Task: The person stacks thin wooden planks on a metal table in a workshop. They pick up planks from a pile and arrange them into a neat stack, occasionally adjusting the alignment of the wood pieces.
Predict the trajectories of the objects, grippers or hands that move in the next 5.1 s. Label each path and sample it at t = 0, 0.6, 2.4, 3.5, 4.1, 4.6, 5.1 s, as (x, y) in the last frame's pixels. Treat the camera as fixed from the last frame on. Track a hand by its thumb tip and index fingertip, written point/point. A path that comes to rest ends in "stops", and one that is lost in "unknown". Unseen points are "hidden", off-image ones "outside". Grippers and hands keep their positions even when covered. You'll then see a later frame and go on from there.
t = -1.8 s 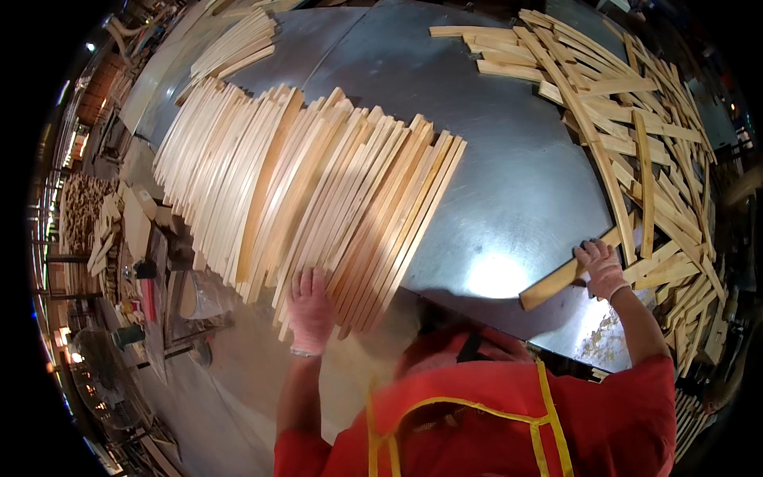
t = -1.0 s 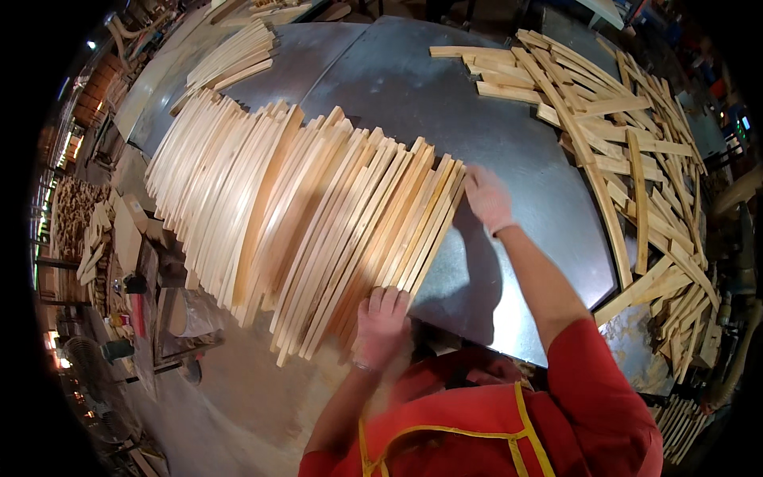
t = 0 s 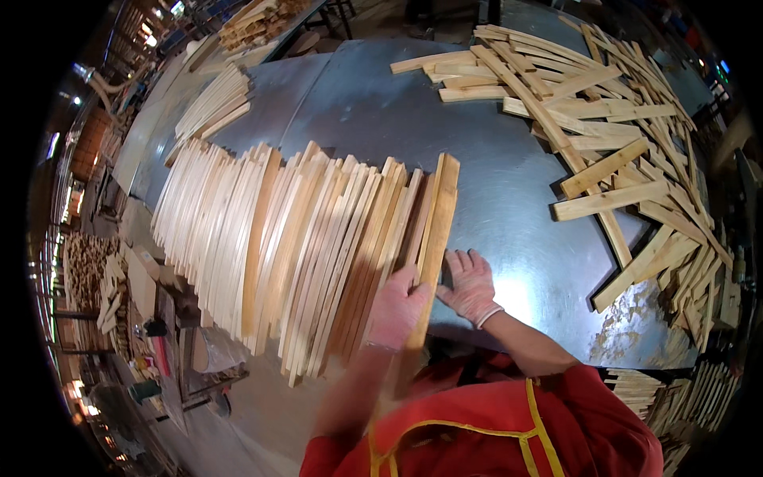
thin wooden plank: (433, 248) (347, 270) hidden hidden hidden hidden hidden
thin wooden plank: (610, 200) (464, 246) (401, 261) hidden hidden hidden hidden
thin wooden plank: hidden hidden (534, 120) (432, 241) (344, 332) hidden hidden
thin wooden plank: hidden (605, 201) (605, 201) (550, 228) (519, 243) (524, 234) (455, 270)
left hand: (424, 286)/(418, 277) (345, 289)/(345, 282) (455, 339)/(446, 311) (455, 299)/(457, 293) (365, 324)/(346, 322) (248, 288)/(234, 263) (462, 328)/(447, 291)
right hand: (441, 284)/(451, 251) (459, 236)/(466, 202) (549, 167)/(548, 162) (531, 282)/(544, 251) (465, 311)/(440, 273) (517, 255)/(539, 235) (555, 207)/(574, 193)

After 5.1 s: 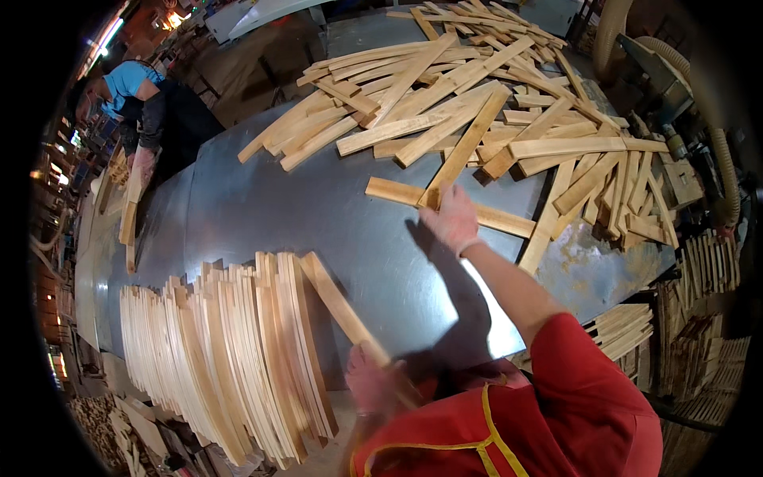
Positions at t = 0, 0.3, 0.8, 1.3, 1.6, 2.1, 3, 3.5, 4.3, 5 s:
thin wooden plank: (354, 324) (345, 322) (333, 325) (308, 333) (312, 341) (312, 341) hidden hidden hidden hidden
thin wooden plank: (451, 207) (450, 216) (376, 297) (319, 331) (321, 342) (321, 342) hidden hidden hidden hidden
thin wooden plank: (467, 143) (467, 143) (467, 143) (467, 143) (447, 165) (385, 281) (342, 301) (357, 310) (335, 314) (337, 319)
thin wooden plank: (570, 147) (570, 147) (570, 147) (570, 147) (425, 185) (391, 296) (330, 304) (343, 322) (321, 322) (318, 331)
thin wooden plank: hidden hidden hidden hidden (571, 155) (571, 155) (406, 224) (374, 314) (344, 315) (350, 322)
thin wooden plank: hidden hidden hidden hidden hidden hidden (531, 168) (531, 168) (476, 197) (358, 319)
left hand: (394, 366)/(362, 342) (370, 369)/(345, 345) (356, 371)/(338, 349) (331, 382)/(310, 365) (363, 362)/(334, 339) (409, 366)/(401, 343) (379, 349)/(356, 343) (390, 366)/(361, 347) (364, 362)/(341, 352) (368, 365)/(342, 352)
right hand: (422, 218)/(438, 192) (442, 233)/(445, 198) (367, 299)/(377, 286) (446, 194)/(458, 191) (441, 183)/(439, 183) (416, 330)/(421, 308) (438, 234)/(425, 202) (386, 339)/(394, 334) (457, 220)/(440, 195) (347, 326)/(361, 298)

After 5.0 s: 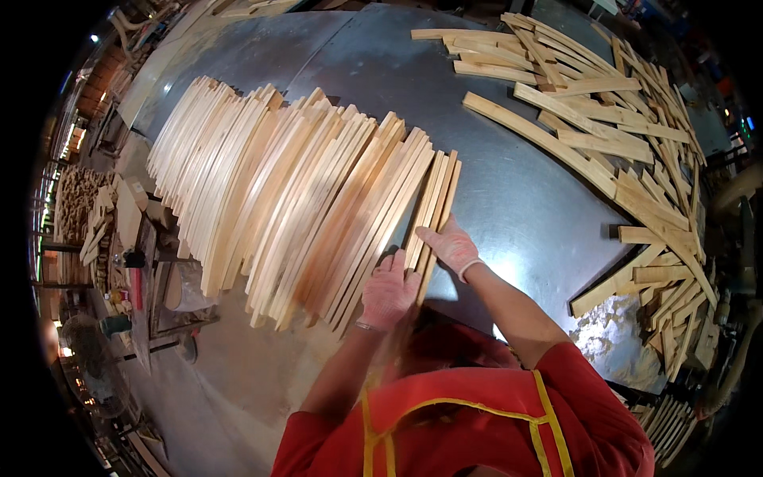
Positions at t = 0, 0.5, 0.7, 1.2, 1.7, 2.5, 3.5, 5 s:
thin wooden plank: (440, 233) (441, 235) (433, 231) (419, 220) hidden hidden hidden hidden
thin wooden plank: (653, 215) (653, 215) (653, 215) (531, 206) (462, 235) (451, 229) (396, 238) hidden
thin wooden plank: (542, 141) (542, 141) (542, 141) (542, 141) (542, 141) (465, 226) (405, 245) hidden
pair of wooden planks: hidden hidden hidden hidden hidden hidden (553, 194) (429, 250)
pair of wooden planks: hidden hidden hidden hidden hidden hidden (615, 248) (569, 247)
left hand: (415, 279)/(399, 251) (387, 280)/(390, 258) (390, 279)/(387, 255) (391, 291)/(377, 257) (410, 297)/(397, 263) (440, 326)/(436, 292) (482, 307)/(477, 267) (486, 309)/(487, 274)
right hand: (423, 232)/(445, 218) (426, 236)/(439, 221) (464, 227)/(464, 201) (535, 229)/(533, 222) (454, 251)/(457, 244) (449, 305)/(443, 290) (539, 223)/(554, 206) (556, 256)/(567, 239)

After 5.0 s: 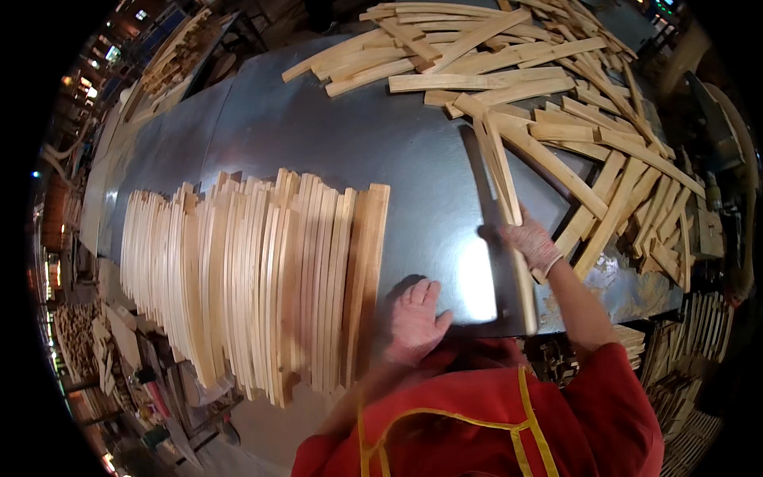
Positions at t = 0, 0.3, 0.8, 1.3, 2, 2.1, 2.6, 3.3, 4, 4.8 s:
pair of wooden planks: (509, 215) (445, 229) (432, 253) (372, 271) (361, 267) (357, 267) hidden hidden hidden hidden
thin wooden plank: hidden hidden hidden hidden (474, 230) (436, 263) (371, 267) hidden hidden hidden
thin wooden plank: hidden hidden hidden hidden (504, 139) (504, 139) (508, 139) (465, 238) (372, 269) hidden
thin wooden plank: hidden hidden hidden hidden hidden hidden (598, 182) (581, 210) (382, 272) hidden
thin wooden plank: hidden hidden hidden hidden hidden hidden hidden (556, 249) (547, 222) (467, 231)
thin wooden plank: hidden hidden hidden hidden hidden hidden hidden hidden (617, 230) (581, 231)
left hand: (443, 312)/(430, 279) (464, 304)/(436, 275) (370, 339)/(370, 313) (311, 343)/(305, 317) (357, 345)/(343, 323) (358, 345)/(339, 323) (368, 345)/(358, 321) (450, 307)/(437, 278) (389, 342)/(375, 315) (440, 321)/(438, 292)
right hand: (498, 231)/(507, 206) (433, 264)/(448, 235) (424, 269)/(446, 238) (378, 288)/(387, 258) (465, 244)/(476, 214) (432, 273)/(444, 248) (494, 192)/(508, 170) (570, 215)/(588, 202) (483, 241)/(497, 217) (564, 252)/(586, 238)

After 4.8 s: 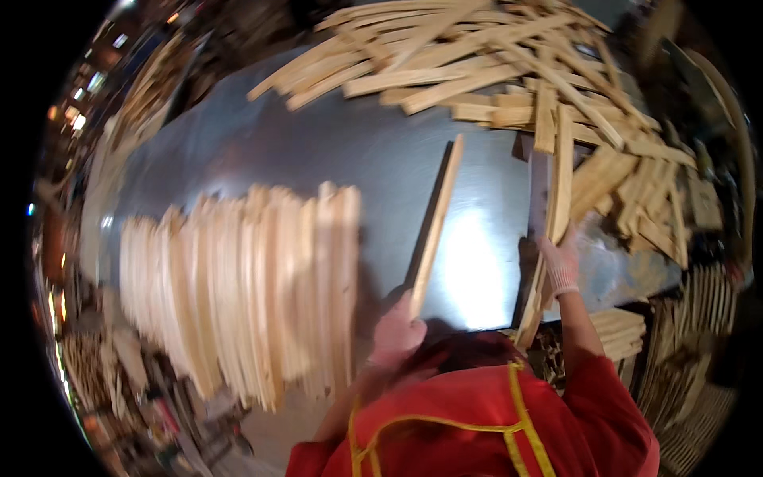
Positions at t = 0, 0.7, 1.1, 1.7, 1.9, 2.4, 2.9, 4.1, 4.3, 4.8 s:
thin wooden plank: (436, 227) (353, 246) hidden hidden hidden hidden hidden hidden hidden hidden
thin wooden plank: (556, 215) (448, 236) (407, 224) (384, 274) (384, 274) hidden hidden hidden hidden hidden
thin wooden plank: hidden (432, 253) (432, 253) (470, 244) (464, 255) (354, 285) hidden hidden hidden hidden
thin wooden plank: hidden hidden hidden (550, 222) (550, 222) (550, 222) (465, 231) (348, 284) hidden hidden
thin wooden plank: hidden hidden hidden hidden hidden (520, 122) (445, 153) (360, 281) (360, 281) hidden
thin wooden plank: hidden hidden hidden hidden hidden hidden hidden (550, 169) (561, 168) (475, 211)
left hand: (413, 320)/(410, 291) (345, 355)/(332, 331) (295, 364)/(277, 348) (200, 337)/(186, 325) (196, 335)/(181, 317) (269, 318)/(238, 300) (462, 322)/(446, 283) (283, 363)/(264, 348) (288, 347)/(264, 326) (461, 306)/(441, 278)
right hand: (541, 239)/(565, 221) (449, 269)/(461, 249) (431, 284)/(433, 260) (475, 265)/(487, 232) (460, 263)/(472, 242) (390, 265)/(398, 251) (466, 228)/(480, 208) (472, 211)/(488, 186) (548, 206)/(566, 184) (566, 152)/(581, 139)

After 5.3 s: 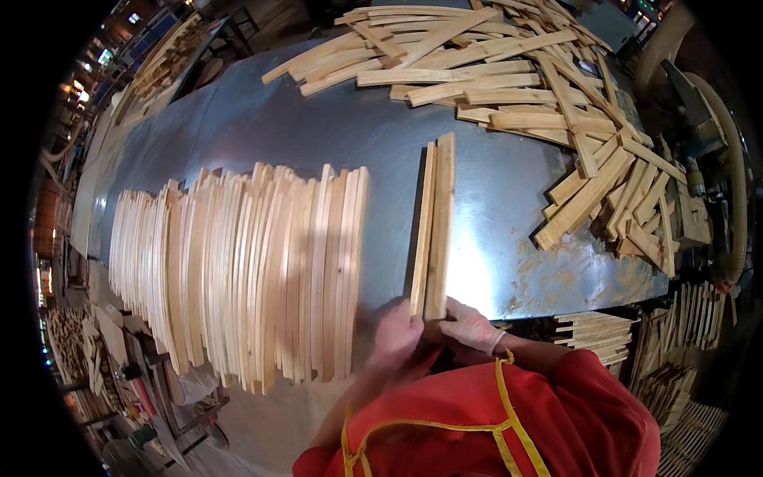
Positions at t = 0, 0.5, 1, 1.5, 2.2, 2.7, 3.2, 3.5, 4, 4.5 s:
thin wooden plank: (422, 236) (359, 259) hidden hidden hidden hidden hidden hidden hidden hidden
thin wooden plank: (441, 233) (417, 240) (383, 239) (398, 243) (355, 262) hidden hidden hidden hidden hidden
thin wooden plank: (569, 116) (569, 116) (574, 105) (486, 219) (368, 257) (368, 253) hidden hidden hidden hidden
thin wooden plank: hidden hidden (534, 141) (534, 141) (534, 141) (492, 140) (439, 240) (319, 270) hidden hidden
thin wooden plank: hidden hidden hidden hidden (592, 200) (592, 200) (594, 212) (491, 242) (378, 243) (373, 239)
thin wooden plank: hidden hidden hidden hidden hidden hidden hidden hidden (580, 135) (545, 125)
left hand: (416, 315)/(411, 308) (360, 335)/(349, 318) (396, 316)/(378, 287) (402, 307)/(398, 294) (272, 343)/(256, 325) (415, 311)/(406, 280) (425, 294)/(422, 285) (321, 318)/(310, 303) (386, 316)/(366, 289) (370, 321)/(366, 298)
right hand: (436, 319)/(439, 293) (404, 284)/(420, 259) (572, 163)/(585, 154) (463, 301)/(462, 288) (378, 285)/(377, 259) (490, 175)/(497, 172) (584, 221)/(603, 204) (495, 256)/(491, 240) (383, 287)/(384, 266) (532, 141)/(530, 112)

